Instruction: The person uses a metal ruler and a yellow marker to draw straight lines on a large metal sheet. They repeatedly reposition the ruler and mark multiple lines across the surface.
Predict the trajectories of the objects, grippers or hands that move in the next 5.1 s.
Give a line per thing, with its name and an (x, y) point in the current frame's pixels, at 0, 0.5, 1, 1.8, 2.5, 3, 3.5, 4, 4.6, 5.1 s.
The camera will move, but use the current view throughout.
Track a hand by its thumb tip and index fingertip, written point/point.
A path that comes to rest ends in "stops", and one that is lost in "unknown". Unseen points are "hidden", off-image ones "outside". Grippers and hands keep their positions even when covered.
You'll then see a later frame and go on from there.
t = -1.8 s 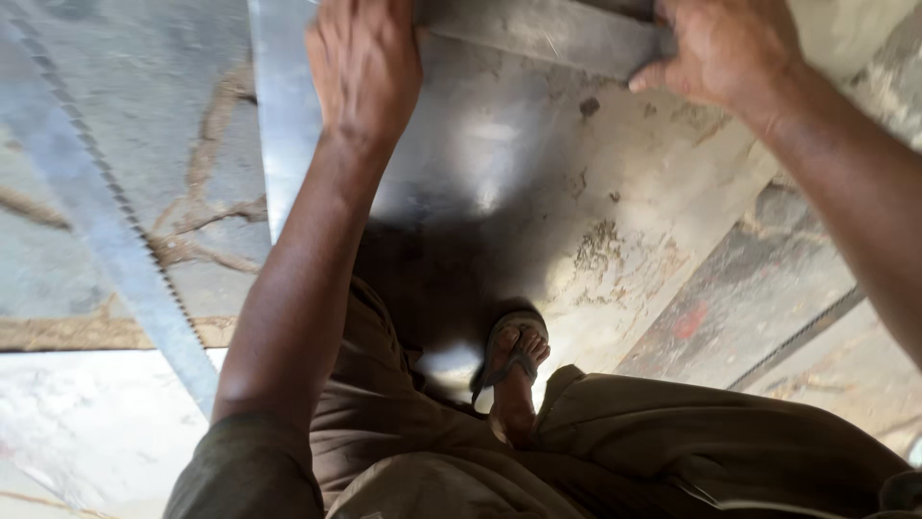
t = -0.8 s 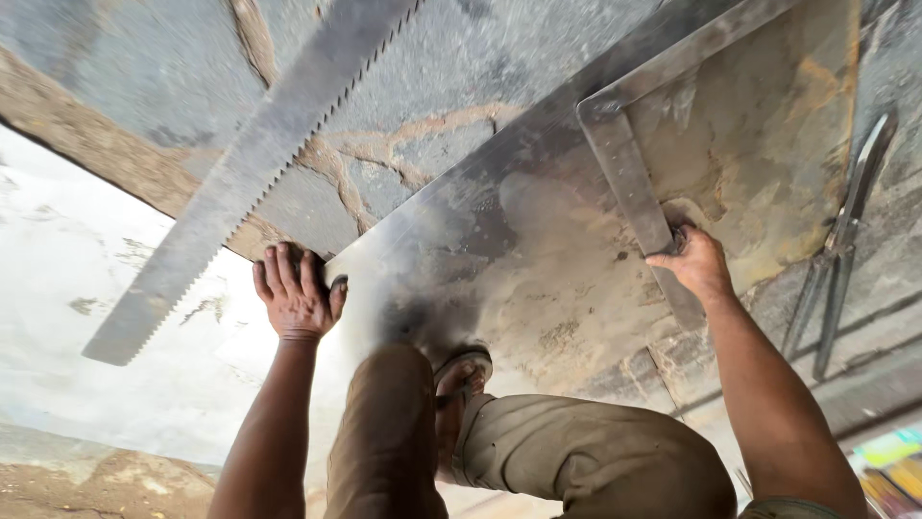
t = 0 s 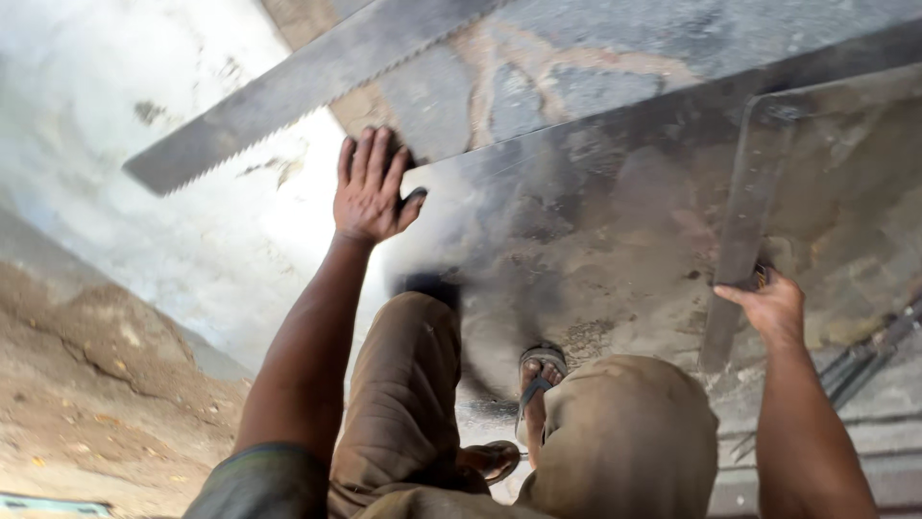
L-shaped metal ruler: (749, 202) (751, 178) (723, 241) (490, 296) (338, 332) (339, 336) (345, 334) stops
yellow marker: hidden (749, 281) hidden hidden (380, 321) (384, 328) (354, 347) (347, 349) (348, 351) (362, 362)
left hand: (422, 192)/(402, 147) (348, 278)/(309, 271) (349, 372)/(317, 368) (269, 381)/(269, 378) (311, 344)/(285, 330) (314, 348)/(289, 334) stops
right hand: (714, 285)/(735, 266) (705, 291)/(732, 289) (677, 306)/(722, 304) unknown

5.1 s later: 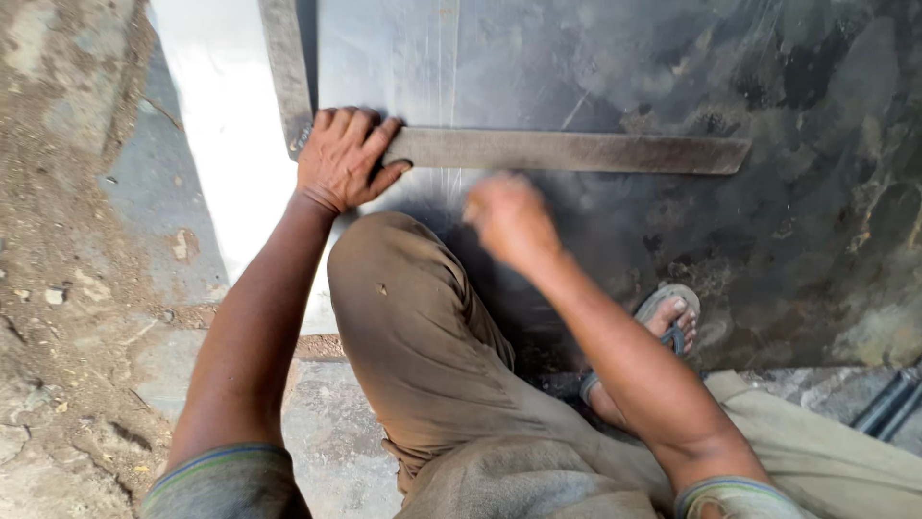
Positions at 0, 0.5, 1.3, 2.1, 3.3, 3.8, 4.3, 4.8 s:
L-shaped metal ruler: (490, 148) (508, 170) outside (811, 167) (643, 53) (662, 61) (630, 59) (641, 71)
yellow marker: (470, 213) hidden hidden (877, 182) (714, 61) (821, 133) outside (728, 106)
large dark metal sheet: (634, 180) (634, 180) (776, 234) (775, 193) (669, 113) stops
left hand: (408, 165)/(396, 117) (373, 190)/(339, 153) (453, 302)/(437, 300) (360, 159)/(352, 154) (566, 25)/(561, 5) (561, 7)/(556, 9) (521, 35)/(523, 7) (530, 46)/outside
right hand: (474, 212)/(471, 193) (533, 193)/(556, 148) (756, 311)/(761, 307) (821, 221)/(882, 175) (677, 99)/(707, 45) outside (921, 227)/outside (724, 124)/(737, 104)

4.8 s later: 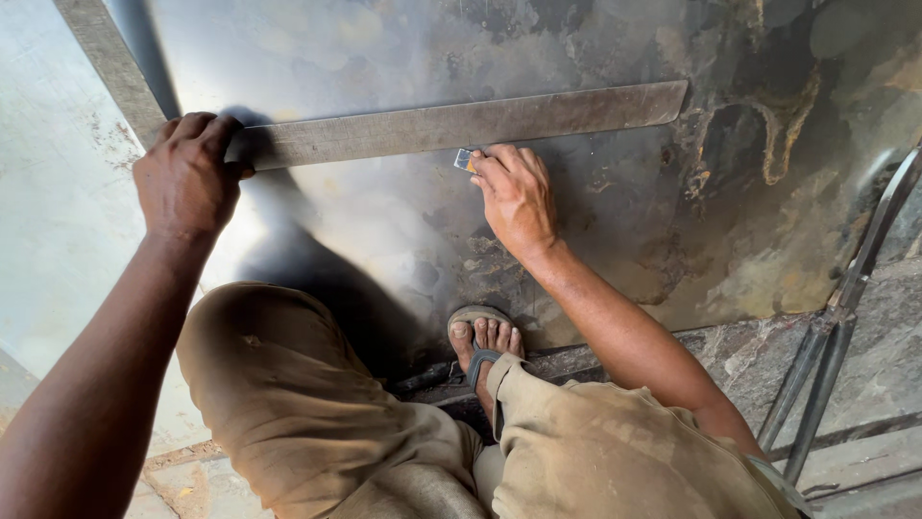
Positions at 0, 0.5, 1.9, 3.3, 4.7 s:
L-shaped metal ruler: (396, 133) (388, 129) (388, 133) (510, 120) (503, 122)
yellow marker: (470, 161) (460, 152) (483, 171) (627, 105) (485, 156)
left hand: (251, 167)/(234, 120) (251, 162)/(233, 122) (253, 165)/(234, 124) (380, 149)/(359, 105) (380, 151)/(362, 111)
right hand: (476, 178)/(476, 159) (475, 187)/(470, 173) (487, 195)/(483, 182) (602, 141)/(627, 95) (487, 170)/(492, 154)

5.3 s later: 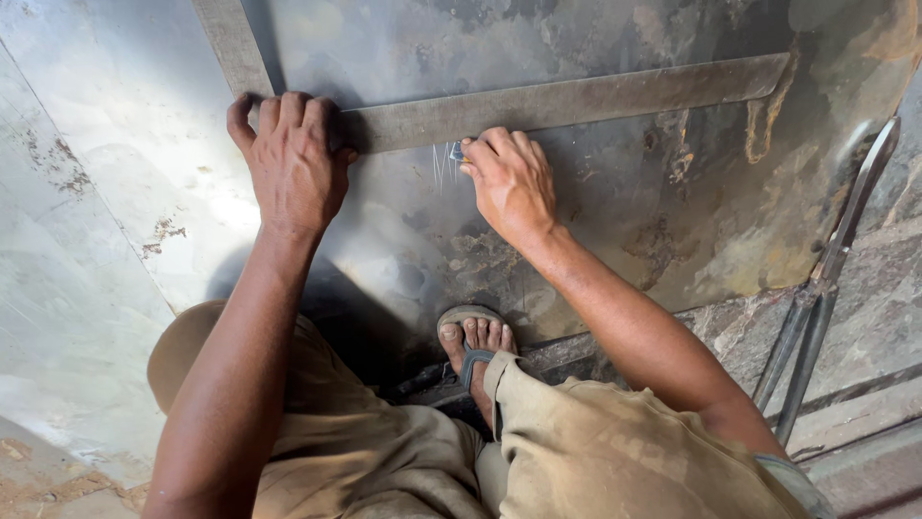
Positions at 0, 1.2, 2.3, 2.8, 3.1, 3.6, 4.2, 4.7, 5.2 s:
L-shaped metal ruler: (475, 114) (489, 118) (708, 340) (808, 249) (800, 156) (669, 100) (654, 98) (675, 101) (664, 88)
yellow marker: (460, 151) hidden hidden (864, 302) (890, 183) (755, 78) (746, 77) (795, 64) (756, 131)
large dark metal sheet: (418, 166) (418, 166) (489, 132) (485, 154) (518, 144) stops
left hand: (349, 151)/(324, 112) (352, 155)/(328, 115) (178, 313)/(186, 320) (167, 329)/(137, 343) (277, 217)/(213, 210) (569, 105)/(556, 85) (555, 112)/(551, 78) (558, 103)/(556, 92) (526, 123)/(538, 80)
right hand: (468, 169)/(468, 155) (488, 202)/(490, 193) (685, 407)/(722, 398) (814, 314)/(873, 291) (842, 206)/(892, 162) (721, 118)/(749, 66) (712, 116)/(742, 63) (758, 97)/(789, 50) (753, 148)/(763, 119)

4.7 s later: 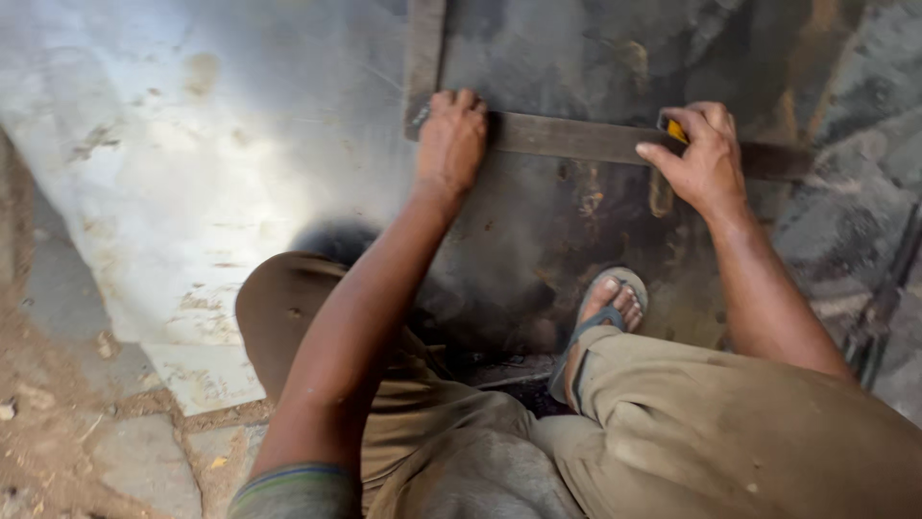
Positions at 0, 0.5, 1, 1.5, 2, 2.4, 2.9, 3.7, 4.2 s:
L-shaped metal ruler: (576, 140) (577, 135) (575, 135) (568, 133) (579, 138) (581, 137) (580, 136) (578, 138) (485, 37)
yellow marker: (674, 130) (648, 185) (583, 173) (560, 163) (565, 166) (579, 173) hidden hidden (765, 119)
left hand: (477, 119)/(478, 111) (450, 132)/(465, 98) (456, 135)/(464, 98) (447, 130)/(460, 99) (442, 129)/(460, 103) (451, 133)/(465, 100) (451, 130)/(466, 95) (452, 115)/(465, 102) outside
right hand: (646, 152)/(671, 118) (645, 199)/(656, 177) (585, 185)/(591, 166) (565, 177)/(569, 167) (570, 177)/(570, 161) (580, 184)/(582, 168) (564, 238)/(563, 228) (594, 232)/(594, 216) (736, 134)/(771, 124)

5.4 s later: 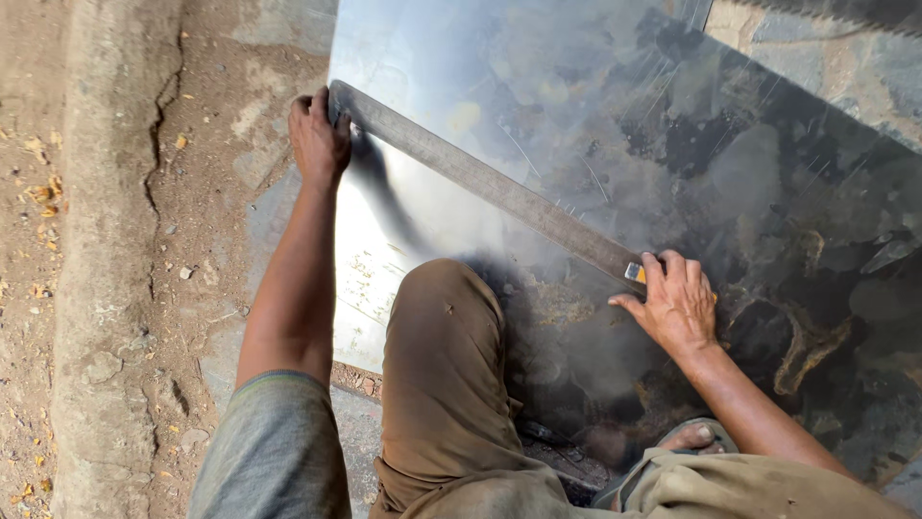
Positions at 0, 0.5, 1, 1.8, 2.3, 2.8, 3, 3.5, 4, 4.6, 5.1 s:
L-shaped metal ruler: (468, 173) (467, 161) (469, 161) (464, 160) (460, 153) (464, 161) (460, 161) (455, 157) (456, 159) (454, 156) (463, 157)
yellow marker: (638, 274) (636, 268) (636, 269) (696, 285) (627, 268) (626, 273) (630, 275) (630, 274) (630, 275) (627, 272) (666, 251)
left hand: (349, 124)/(330, 94) (426, 134)/(393, 102) (428, 132)/(394, 100) (427, 129)/(391, 97) (426, 131)/(391, 100) (423, 140)/(395, 107) (422, 142)/(397, 114) (420, 141)/(397, 113) (422, 143)/(398, 117) (433, 146)/(398, 115) (433, 152)/(398, 121)
right hand: (615, 301)/(648, 258) (623, 282)/(643, 245) (627, 279)/(645, 245) (709, 294)/(697, 245) (630, 274)/(639, 237) (626, 272)/(635, 242) (627, 281)/(636, 247) (625, 281)/(636, 248) (626, 280)/(637, 249) (621, 277)/(637, 247) (653, 256)/(659, 235)

